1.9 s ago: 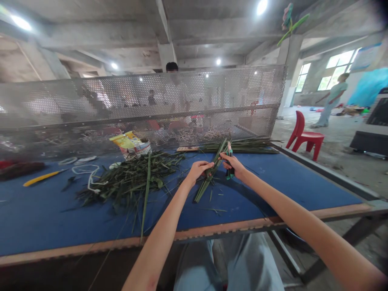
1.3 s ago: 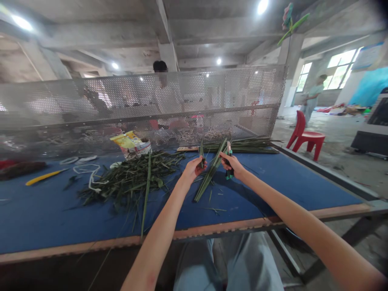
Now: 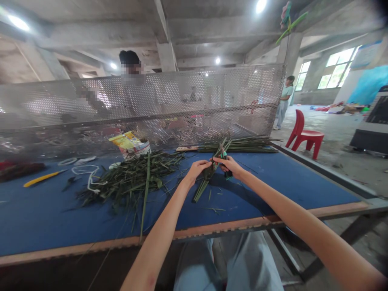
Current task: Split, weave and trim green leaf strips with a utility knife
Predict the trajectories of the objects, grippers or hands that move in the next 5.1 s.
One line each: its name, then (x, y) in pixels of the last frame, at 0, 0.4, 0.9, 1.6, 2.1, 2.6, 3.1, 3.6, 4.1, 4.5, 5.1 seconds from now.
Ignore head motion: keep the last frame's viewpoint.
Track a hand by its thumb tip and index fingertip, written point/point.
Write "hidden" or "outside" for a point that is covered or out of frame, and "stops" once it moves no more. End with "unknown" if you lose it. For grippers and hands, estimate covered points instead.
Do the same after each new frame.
left hand: (213, 163)/(213, 165) (213, 165)/(212, 166) (211, 164)/(210, 163) (205, 158)/(204, 156) (209, 162)/(209, 160) (206, 160)/(205, 159) (209, 161)/(207, 162) (213, 165)/(212, 165) (210, 164)/(210, 165) stops
right hand: (214, 159)/(214, 163) (213, 159)/(215, 163) (217, 154)/(221, 153) (211, 159)/(212, 165) (211, 163)/(212, 167) (210, 162)/(211, 163) stops

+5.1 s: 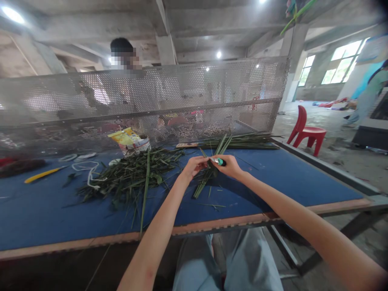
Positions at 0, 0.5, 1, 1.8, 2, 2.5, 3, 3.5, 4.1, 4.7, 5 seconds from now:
green and black utility knife: (221, 162) (221, 160) (222, 156) (222, 157) (220, 156) (222, 159) (221, 159) (221, 159) (221, 157) (231, 148) (229, 151)
right hand: (214, 162)/(210, 159) (214, 160)/(210, 157) (212, 160)/(212, 161) (213, 157)/(218, 152) (214, 157)/(218, 154) (214, 160)/(216, 157) (214, 161)/(216, 156) (213, 161)/(215, 157) (216, 160)/(217, 155) (226, 149)/(229, 147) (223, 151)/(227, 150)

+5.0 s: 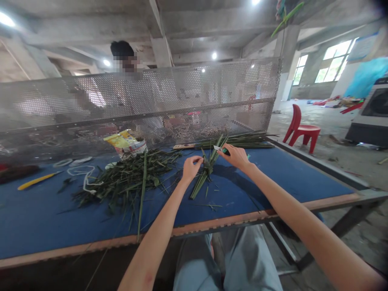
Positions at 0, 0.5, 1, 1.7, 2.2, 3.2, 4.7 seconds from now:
green and black utility knife: (225, 151) (228, 151) (220, 160) (229, 161) (226, 163) (229, 160) (229, 161)
small woven green leaf strip: (207, 163) (211, 171) (210, 165) (214, 152) (208, 154) (211, 163) (211, 159)
left hand: (203, 159)/(205, 162) (188, 157)/(184, 151) (194, 159)/(191, 151) (198, 153)/(197, 145) (211, 157)/(207, 154) (208, 160)/(210, 161) (212, 160)/(213, 160)
right hand: (219, 152)/(223, 150) (224, 152)/(227, 150) (212, 163)/(220, 165) (216, 149)/(219, 155) (211, 154)/(217, 159) (218, 148)/(216, 150) (215, 150)/(214, 151)

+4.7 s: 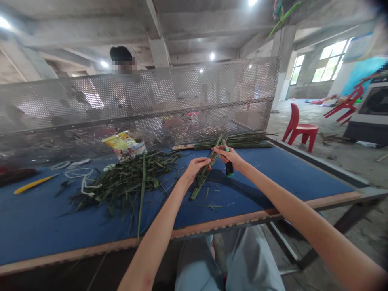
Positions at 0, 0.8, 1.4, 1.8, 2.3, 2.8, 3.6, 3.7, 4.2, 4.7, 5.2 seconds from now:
green and black utility knife: (229, 161) (227, 162) (222, 155) (213, 168) (211, 173) (210, 178) (231, 155) (230, 157) (224, 154) (214, 167) (223, 164)
small woven green leaf strip: (211, 159) (211, 158) (209, 161) (204, 166) (200, 164) (199, 166) (214, 156) (215, 157) (212, 157) (204, 165) (204, 158)
left hand: (212, 160)/(213, 160) (212, 160)/(213, 160) (208, 161)/(210, 163) (202, 162)/(206, 163) (202, 160)/(204, 158) (204, 158)/(205, 158) (212, 162)/(212, 161) (213, 163)/(213, 162) (215, 166)/(216, 167) (210, 166)/(212, 165) (202, 157)/(203, 157)
right hand: (215, 150)/(214, 151) (211, 153)/(208, 152) (212, 154)/(209, 154) (211, 167)/(202, 158) (208, 171)/(199, 163) (205, 177)/(196, 173) (220, 143)/(219, 147) (219, 144)/(218, 148) (212, 151)/(210, 154) (209, 167)/(203, 163) (212, 150)/(211, 152)

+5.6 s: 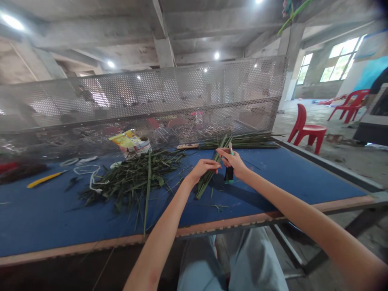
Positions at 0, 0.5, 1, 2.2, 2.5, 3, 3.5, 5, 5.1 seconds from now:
green and black utility knife: (230, 164) (227, 164) (226, 164) (220, 162) (218, 157) stops
small woven green leaf strip: (218, 160) (210, 159) (206, 161) (206, 159) (203, 158) stops
left hand: (220, 166)/(221, 168) (209, 160)/(211, 161) (204, 154)/(206, 156) (208, 153)/(208, 153) (202, 151)/(201, 154) stops
right hand: (218, 150)/(218, 152) (213, 157)/(209, 159) (210, 161)/(210, 160) (209, 161)/(213, 165) (214, 156)/(215, 160) (215, 157)/(216, 154) stops

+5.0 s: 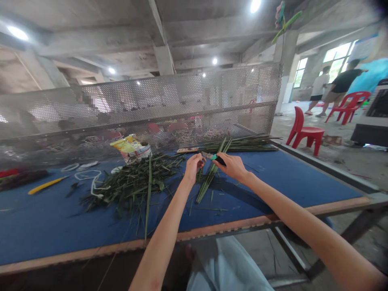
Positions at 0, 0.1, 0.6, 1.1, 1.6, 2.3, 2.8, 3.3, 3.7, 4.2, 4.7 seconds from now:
green and black utility knife: (217, 158) (218, 158) (217, 160) (218, 159) (223, 152) (230, 155) (229, 155) (229, 156) (228, 157) (229, 156) (227, 152)
bunch of long green leaf strips: (210, 175) (210, 175) (210, 175) (210, 175) (210, 175) (210, 175) (210, 175) (210, 175) (210, 175) (210, 174) (203, 162)
left hand: (202, 154)/(204, 160) (202, 154)/(203, 160) (204, 154)/(203, 163) (206, 157)/(205, 163) (207, 160)/(207, 165) (198, 160)/(199, 154) (185, 153)/(188, 161) (207, 165)/(207, 168) (182, 151)/(190, 155) (217, 174)/(209, 177) (205, 157)/(206, 163)
right hand: (215, 161)/(216, 157) (215, 161)/(216, 156) (214, 162)/(215, 157) (215, 161)/(217, 156) (222, 154)/(224, 151) (227, 156)/(231, 156) (226, 157)/(230, 157) (226, 157)/(230, 157) (226, 158)/(230, 157) (226, 157)/(230, 158) (224, 154)/(227, 152)

